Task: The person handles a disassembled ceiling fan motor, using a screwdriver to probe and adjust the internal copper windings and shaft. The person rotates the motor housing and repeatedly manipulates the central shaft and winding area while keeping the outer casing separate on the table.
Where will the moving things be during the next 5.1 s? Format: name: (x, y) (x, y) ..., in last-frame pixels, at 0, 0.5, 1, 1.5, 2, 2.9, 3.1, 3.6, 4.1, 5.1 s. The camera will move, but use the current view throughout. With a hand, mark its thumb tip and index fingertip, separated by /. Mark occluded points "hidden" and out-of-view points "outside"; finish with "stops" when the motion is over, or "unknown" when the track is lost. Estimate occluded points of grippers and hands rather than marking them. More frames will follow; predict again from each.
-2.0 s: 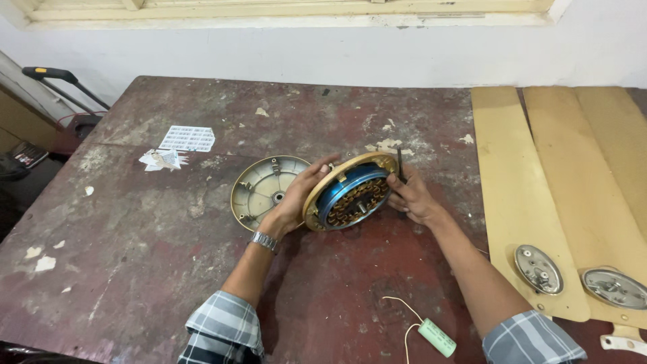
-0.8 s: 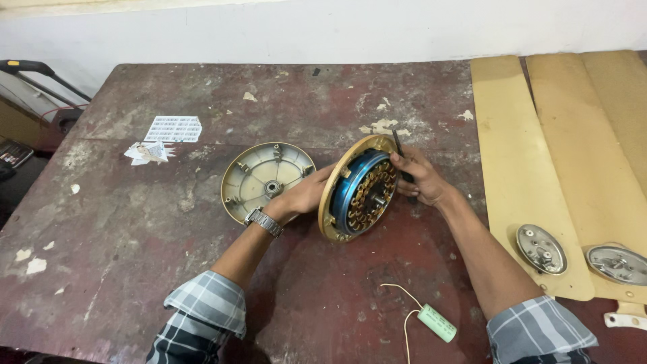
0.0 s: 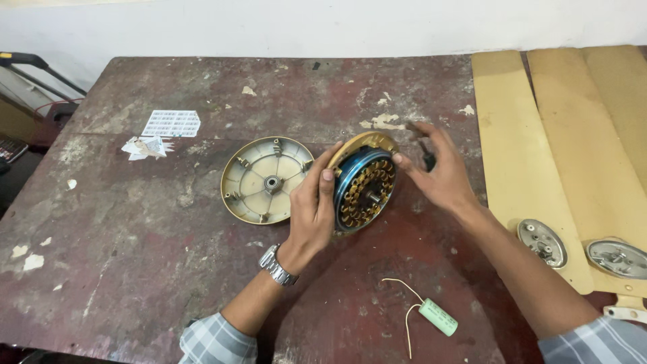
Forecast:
fan motor with gold housing and blue rotor: (362, 184) (366, 181) (380, 183) (376, 183) (379, 180) (370, 171) (368, 170) (374, 170) (376, 174) (381, 182)
dark-handled screwdriver: (428, 157) (398, 200) (403, 196) (414, 195) (417, 191) (431, 233) (434, 244) stops
left hand: (329, 168)/(337, 141) (338, 165)/(343, 142) (361, 175)/(363, 148) (354, 175)/(354, 145) (358, 173)/(357, 144) (343, 153)/(346, 129) (343, 152)/(346, 129) (349, 156)/(353, 131) (348, 160)/(361, 138) (338, 151)/(338, 158)
right hand: (400, 156)/(409, 130) (406, 215)/(398, 189) (412, 207)/(407, 191) (409, 194)/(405, 183) (411, 193)/(409, 185) (370, 218)/(375, 156) (370, 216)/(379, 151) (364, 200)/(403, 153) (363, 222)/(406, 146) (380, 242)/(404, 134)

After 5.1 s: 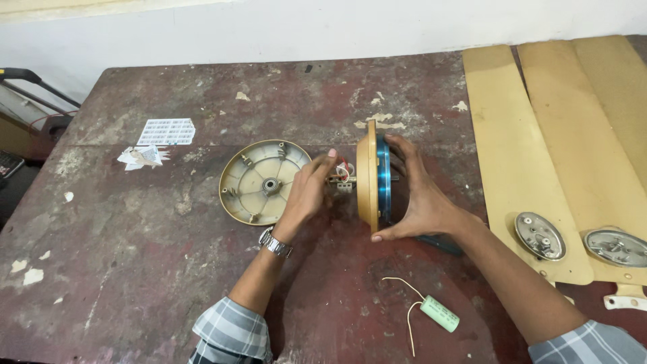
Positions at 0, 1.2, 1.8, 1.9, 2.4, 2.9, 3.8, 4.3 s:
fan motor with gold housing and blue rotor: (373, 179) (374, 164) (370, 162) (373, 160) (370, 165) (365, 173) (365, 186) (387, 173)
left hand: (331, 151)/(331, 158) (353, 179)/(353, 143) (325, 140)/(332, 156) (332, 148)/(340, 139) (343, 153)/(343, 158) (344, 149)/(341, 167) (342, 160)/(330, 188) (360, 161)/(337, 162)
right hand: (375, 237)/(393, 131) (364, 218)/(401, 121) (357, 220)/(398, 121) (360, 215)/(402, 120) (356, 224)/(397, 123) (357, 235)/(390, 128) (356, 252)/(385, 143) (390, 226)/(411, 127)

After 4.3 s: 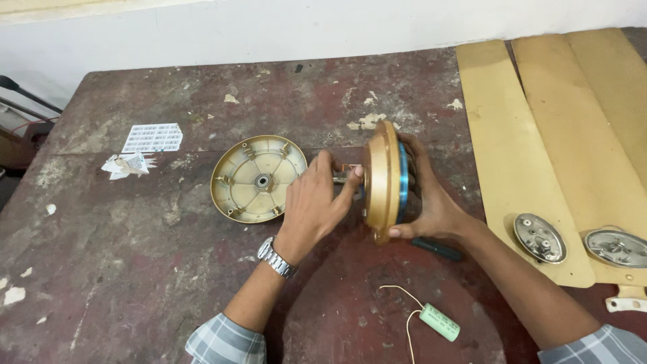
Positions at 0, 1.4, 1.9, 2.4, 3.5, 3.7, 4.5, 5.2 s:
fan motor with gold housing and blue rotor: (385, 182) (381, 185) (381, 187) (372, 185) (381, 179) (383, 175) (379, 182) (380, 185)
dark-handled screwdriver: (433, 247) (433, 247) (433, 247) hidden (429, 190) (414, 182) (429, 192) (412, 179)
left hand: (357, 170)/(334, 171) (350, 163)/(351, 173) (349, 162)/(349, 184) (366, 179)/(352, 139) (381, 181)/(373, 141) (381, 179)/(372, 139) (375, 181)/(370, 142) (354, 169)/(357, 168)
right hand: (390, 236)/(408, 134) (389, 246)/(399, 136) (385, 250)/(395, 138) (366, 243)/(396, 141) (420, 193)/(421, 180) (419, 191)/(420, 182) (417, 187)/(417, 183) (414, 188)/(413, 173)

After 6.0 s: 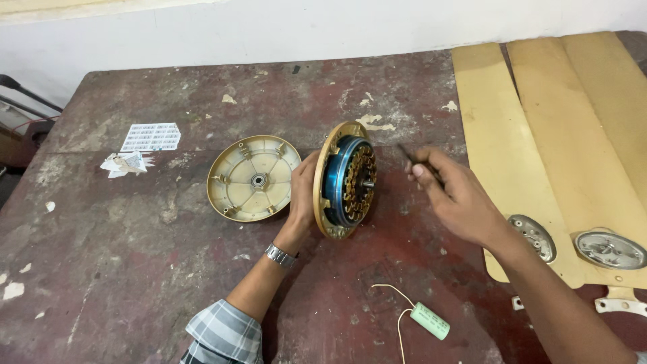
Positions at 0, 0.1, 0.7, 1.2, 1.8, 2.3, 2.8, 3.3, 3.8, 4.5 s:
fan motor with gold housing and blue rotor: (345, 181) (341, 179) (339, 181) (337, 183) (351, 186) (367, 189) (369, 190) (373, 193) (367, 192) (375, 178)
dark-handled screwdriver: (419, 165) (447, 159) (434, 157) (427, 157) (396, 175) (395, 190) (396, 194) (399, 202) (440, 213) (438, 148)
left hand: (316, 159)/(330, 152) (316, 161)/(330, 160) (307, 165)/(325, 166) (309, 167)/(327, 165) (300, 163)/(340, 150) (349, 203)/(359, 150) (348, 206)/(358, 153) (351, 208)/(366, 150) (347, 190)/(367, 157) (334, 169)/(351, 162)
right hand: (410, 166)/(405, 171) (460, 130)/(444, 169) (443, 133)/(429, 166) (434, 134)/(425, 165) (396, 180)/(396, 170) (413, 207)/(404, 190) (418, 206)/(414, 200) (417, 215)/(418, 212) (424, 205)/(422, 201) (416, 142)/(411, 159)

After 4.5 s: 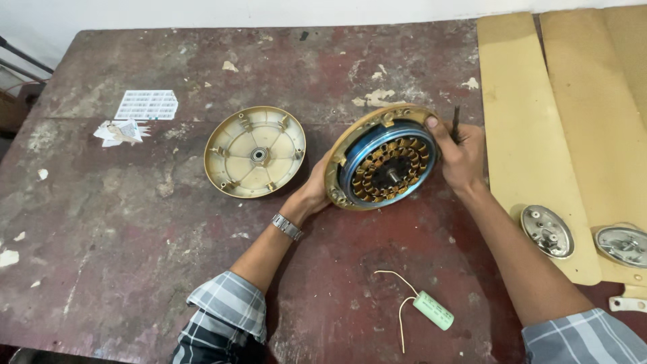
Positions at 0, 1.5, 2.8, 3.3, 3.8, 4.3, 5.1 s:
fan motor with gold housing and blue rotor: (383, 158) (378, 179) (380, 182) (371, 189) (379, 180) (378, 184) (391, 198)
dark-handled screwdriver: (455, 127) (458, 139) (467, 134) (459, 138) (465, 135) (465, 139) (480, 155)
left hand: (339, 146)/(358, 139) (358, 172)/(374, 180) (350, 160)/(377, 167) (344, 146)/(378, 153) (349, 144)/(373, 153) (355, 151)/(384, 164) (379, 168)/(396, 160)
right hand: (431, 120)/(424, 138) (427, 138)/(423, 147) (431, 136)/(428, 147) (420, 145)/(418, 153) (427, 137)/(425, 147) (426, 141)/(423, 153) (454, 140)/(445, 161)

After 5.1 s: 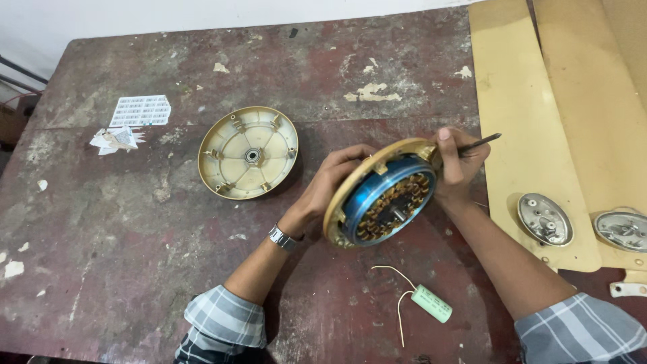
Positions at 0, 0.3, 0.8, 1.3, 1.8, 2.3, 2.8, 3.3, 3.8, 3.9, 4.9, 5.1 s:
fan motor with gold housing and blue rotor: (382, 194) (401, 206) (402, 211) (409, 218) (372, 183) (372, 184) (367, 192) (343, 193) (343, 187) (344, 188) (337, 199) (337, 198)
dark-handled screwdriver: (470, 147) (478, 144) (477, 143) (476, 141) (455, 128) (448, 125) (448, 128) (415, 125) (415, 111) (416, 112) (389, 173) (371, 200)
left hand: (367, 164)/(386, 155) (369, 191)/(388, 167) (374, 181)/(385, 173) (378, 178)/(396, 181) (356, 159)/(369, 168) (327, 150)/(343, 152) (338, 196)/(315, 168) (268, 195)/(303, 175) (278, 203)/(312, 184) (283, 206)/(312, 185) (284, 203)/(306, 193) (287, 202)/(308, 202)
right hand: (442, 133)/(435, 154) (451, 131)/(447, 160) (453, 138)/(447, 160) (448, 138)/(442, 160) (429, 128)/(428, 152) (420, 126)/(425, 155) (410, 126)/(422, 155) (378, 133)/(375, 139) (380, 113)/(384, 121) (380, 109)/(389, 123) (402, 201)/(388, 165) (394, 224)/(377, 190)

